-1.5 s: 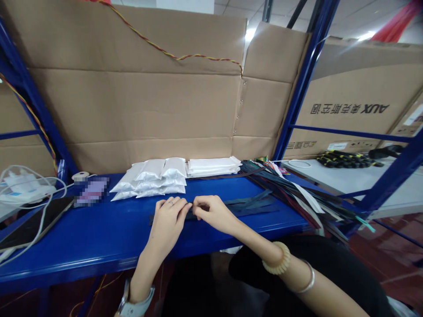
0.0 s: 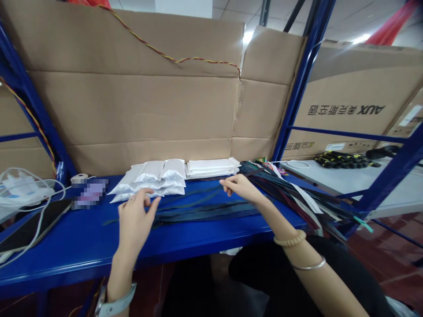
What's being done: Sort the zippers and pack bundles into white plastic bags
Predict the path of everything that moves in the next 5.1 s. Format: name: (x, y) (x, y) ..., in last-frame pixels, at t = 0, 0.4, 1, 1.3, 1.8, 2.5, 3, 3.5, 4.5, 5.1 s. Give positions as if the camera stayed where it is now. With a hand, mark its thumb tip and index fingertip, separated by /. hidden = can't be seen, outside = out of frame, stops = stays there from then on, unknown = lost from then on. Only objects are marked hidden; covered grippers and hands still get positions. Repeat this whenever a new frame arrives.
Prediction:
dark teal zipper: (178, 203) (176, 204) (182, 203) (194, 188) (209, 193) (211, 208) hidden hidden hidden hidden
dark brown zipper: (226, 178) (226, 178) (226, 178) (226, 178) (226, 178) (237, 178) (231, 184) (232, 189) (216, 197) (183, 195)
left hand: (159, 198)/(155, 195) (195, 208)/(196, 212) (191, 208)/(190, 212) (158, 200)/(156, 204) (151, 205)/(151, 210) (160, 204)/(159, 209) (162, 205)/(162, 209) (176, 207)/(176, 213) (185, 203)/(186, 213) (151, 197)/(151, 200)
right hand: (221, 182)/(226, 193) (199, 200)/(209, 214) (200, 206)/(212, 202) (233, 176)/(239, 171) (274, 171)/(275, 164) (209, 184)/(206, 180) (205, 188)/(203, 188) (210, 195)/(210, 197) (190, 209)/(191, 218) (217, 191)/(222, 197)

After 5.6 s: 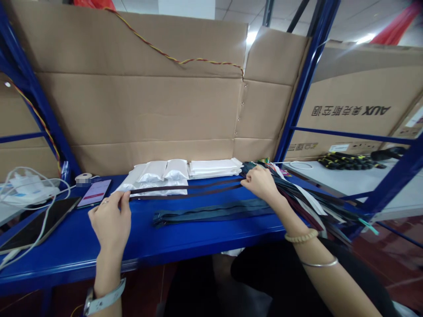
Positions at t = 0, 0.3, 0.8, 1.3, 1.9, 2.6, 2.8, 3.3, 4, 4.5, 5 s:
dark brown zipper: (188, 189) (186, 198) (161, 206) (160, 207) (204, 187) (209, 207) (205, 208) hidden hidden hidden hidden
bundle of dark teal zippers: (213, 212) (213, 212) (213, 212) (213, 212) (213, 212) (213, 212) (210, 212) (217, 198) (222, 175) (232, 173) (238, 175)
left hand: (129, 193)/(129, 197) (154, 195)/(152, 188) (198, 208)/(197, 213) (196, 211)/(196, 216) (157, 202)/(157, 207) (164, 206)/(165, 207) (180, 209)/(181, 207) (211, 205)/(214, 194) (215, 159)/(218, 156) unknown
right hand: (245, 180)/(250, 185) (224, 185)/(230, 195) (201, 205)/(204, 213) (203, 208)/(198, 200) (254, 174)/(252, 165) (239, 200)/(230, 186) (227, 217)/(216, 202) (219, 203)/(215, 197) (214, 159)/(210, 157) (222, 182)/(226, 180) (237, 183)/(236, 183)

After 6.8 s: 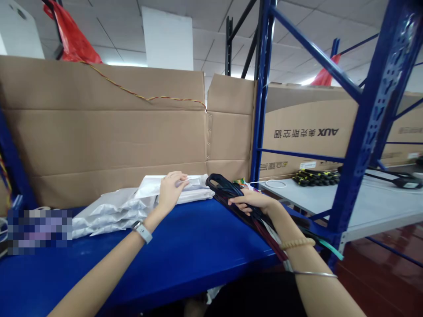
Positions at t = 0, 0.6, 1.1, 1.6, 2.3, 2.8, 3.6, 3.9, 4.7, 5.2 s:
bundle of dark teal zippers: (233, 194) (200, 238) (198, 242) (194, 245) (190, 243) (188, 243) (189, 246) (186, 243) (177, 248) (178, 247)
white plastic bag: (165, 186) (117, 264) (115, 265) (118, 264) stops
left hand: (190, 182)/(189, 182) (154, 252)/(156, 244) (172, 264)/(177, 239) (174, 264)/(179, 242) (160, 258)/(166, 245) (166, 248)/(170, 247) (166, 261)/(165, 232) (159, 270)/(163, 237) (163, 267)/(166, 240) (159, 270)/(162, 234)
right hand: (230, 201)/(230, 203) (208, 251)/(210, 254) (208, 256)/(201, 248) (190, 267)/(179, 229) (183, 252)/(187, 247) (184, 250)/(187, 250) (200, 268)/(191, 236) (204, 249)/(204, 243) (181, 255)/(183, 252) (179, 265)/(174, 247)

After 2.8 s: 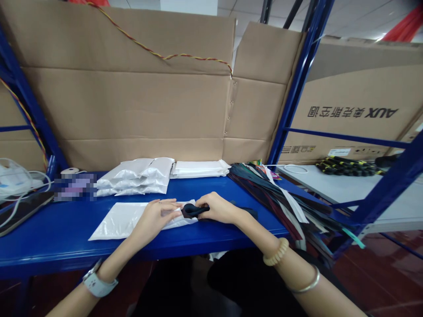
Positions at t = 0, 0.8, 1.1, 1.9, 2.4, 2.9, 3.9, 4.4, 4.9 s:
bundle of dark teal zippers: (204, 211) (204, 214) (201, 212) (193, 214) (193, 214) (188, 210) (190, 208) hidden hidden
white plastic bag: (140, 220) (139, 220) (140, 221) (140, 219) (140, 220) (142, 218) (145, 219) (154, 218) (167, 209)
left hand: (183, 213)/(186, 213) (182, 224)/(181, 200) (177, 231)/(179, 204) (179, 228)/(182, 207) (177, 230)/(178, 201) (177, 225)/(177, 204) (179, 213)/(184, 202) (183, 210)/(180, 205) (189, 170)/(188, 168)
right hand: (199, 217)/(202, 217) (214, 233)/(206, 206) (218, 218)/(218, 214) (197, 220)/(198, 218) (195, 229)/(190, 213) (189, 217)/(181, 218) (194, 211)/(192, 209) (195, 216)/(202, 218) (192, 180)/(191, 175)

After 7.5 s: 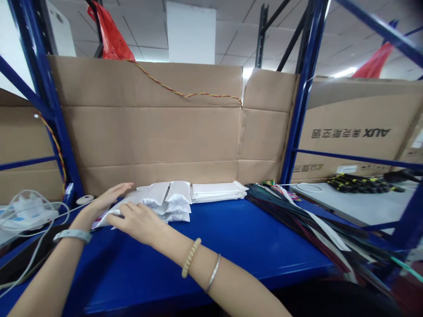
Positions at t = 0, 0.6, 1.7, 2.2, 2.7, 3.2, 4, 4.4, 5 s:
white plastic bag: (126, 203) (141, 192) stops
bunch of dark brown zippers: hidden hidden hidden (290, 213) (266, 241) (257, 246) (259, 247) (258, 248) (255, 253)
bunch of teal and maroon zippers: hidden hidden hidden hidden hidden hidden (308, 225) (299, 230) (260, 242)
left hand: (129, 183)/(132, 185) (137, 202)/(137, 195) (223, 203)/(226, 200) (242, 217)/(243, 217) (228, 205)/(232, 213) (216, 202)/(218, 202) (218, 206)/(223, 208) (220, 206)/(227, 209) (224, 200)/(222, 207)
right hand: (120, 218)/(115, 217) (198, 201)/(190, 192) (270, 209)/(270, 204) (269, 194)/(267, 201) (227, 221)/(225, 222) (275, 205)/(278, 198) (278, 206)/(279, 204) (253, 194)/(255, 197) (230, 214)/(228, 220)

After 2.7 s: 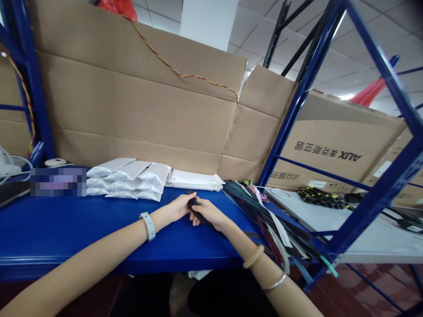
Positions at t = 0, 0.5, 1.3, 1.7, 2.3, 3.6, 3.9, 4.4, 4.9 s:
bunch of dark brown zippers: (221, 229) (214, 233) (216, 234) (214, 235) (209, 237) (204, 239) stops
bunch of teal and maroon zippers: hidden hidden (264, 222) (252, 224) (216, 229) (215, 235) (216, 235) (217, 242) (218, 242)
left hand: (197, 193)/(200, 201) (188, 189)/(190, 190) (189, 193)/(192, 195) (190, 193)/(196, 197) (194, 187)/(191, 194) (205, 201)/(205, 194) (204, 200)/(203, 193) (199, 190)/(200, 197) (200, 194)/(199, 197)
right hand: (191, 207)/(190, 208) (241, 201)/(246, 195) (244, 203)/(246, 201) (222, 187)/(225, 190) (194, 200)/(192, 206) (206, 191)/(206, 195) (210, 193)/(210, 191) (202, 191)/(202, 197) (204, 191)/(212, 198)

